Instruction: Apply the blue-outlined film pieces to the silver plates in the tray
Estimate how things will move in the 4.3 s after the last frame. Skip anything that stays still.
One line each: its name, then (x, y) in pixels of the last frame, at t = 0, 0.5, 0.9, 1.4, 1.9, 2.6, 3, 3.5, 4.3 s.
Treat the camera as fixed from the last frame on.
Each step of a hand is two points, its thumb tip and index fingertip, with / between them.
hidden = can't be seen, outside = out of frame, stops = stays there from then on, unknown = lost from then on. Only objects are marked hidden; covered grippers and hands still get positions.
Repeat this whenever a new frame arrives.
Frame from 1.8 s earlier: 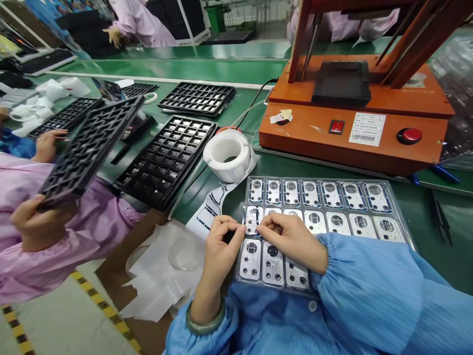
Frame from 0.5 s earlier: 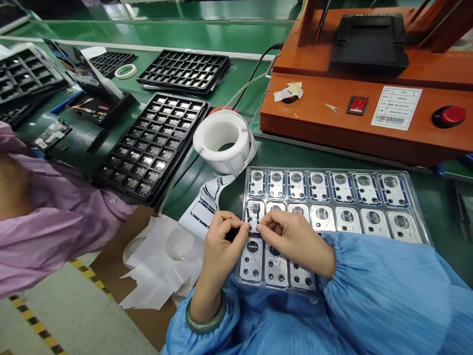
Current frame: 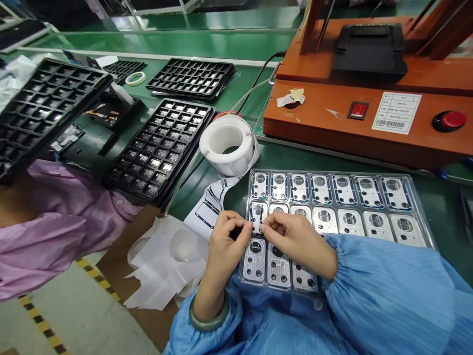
left hand: (248, 224)/(249, 231) (249, 225)/(250, 231) (250, 225)/(250, 231) (249, 225)/(251, 229) (248, 225)/(250, 227) (248, 226)/(250, 226) (247, 225)/(249, 226) (244, 220)/(243, 219) (244, 227)/(247, 229)
right hand: (265, 227)/(265, 235) (264, 229)/(264, 237) (264, 229)/(265, 237) (263, 228)/(264, 235) (263, 227)/(264, 234) (266, 227)/(268, 230) (266, 227)/(267, 231) (258, 226)/(260, 225) (261, 226)/(260, 227)

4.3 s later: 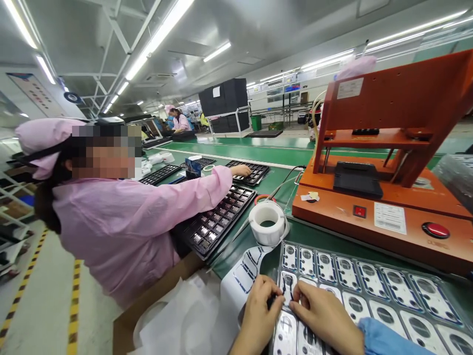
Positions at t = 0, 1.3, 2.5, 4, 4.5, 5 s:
left hand: (280, 298)/(283, 300) (282, 293)/(281, 297) (281, 296)/(281, 299) (283, 295)/(278, 290) (280, 293)/(278, 296) (275, 286)/(275, 288)
right hand: (297, 304)/(296, 305) (298, 303)/(294, 304) (296, 299)/(302, 313) (300, 303)/(303, 311) (300, 306)/(302, 315) (298, 307)/(305, 316)

